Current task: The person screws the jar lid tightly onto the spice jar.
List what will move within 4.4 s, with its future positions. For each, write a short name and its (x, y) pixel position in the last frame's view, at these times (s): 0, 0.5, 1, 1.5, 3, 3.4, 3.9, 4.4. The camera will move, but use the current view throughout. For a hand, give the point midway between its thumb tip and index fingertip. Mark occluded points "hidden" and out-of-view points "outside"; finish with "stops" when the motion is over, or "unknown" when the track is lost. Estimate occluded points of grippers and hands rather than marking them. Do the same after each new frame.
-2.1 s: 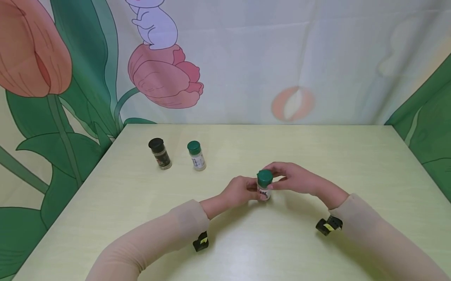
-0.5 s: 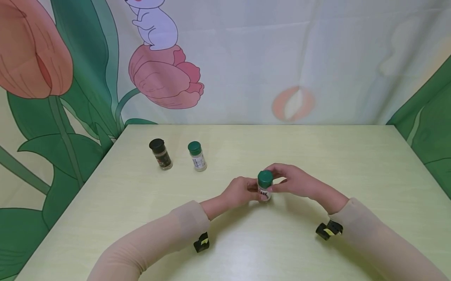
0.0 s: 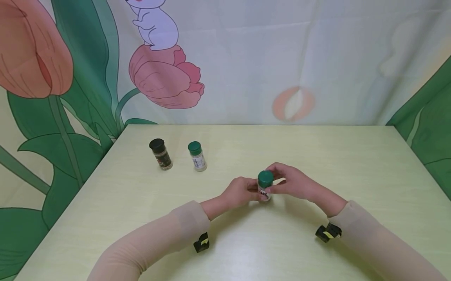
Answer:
clear spice jar with white and red label: (265, 190) (265, 190) (265, 190) (264, 190) (264, 190) (263, 192) (259, 188) (253, 185)
green jar lid: (266, 178) (266, 178) (266, 178) (265, 178) (265, 178) (263, 178) (260, 175) (253, 172)
left hand: (259, 187) (258, 187) (259, 188) (259, 187) (258, 187) (257, 187) (254, 186) (248, 181)
right hand: (255, 178) (255, 178) (255, 177) (255, 177) (261, 178) (264, 180) (265, 181) (265, 184)

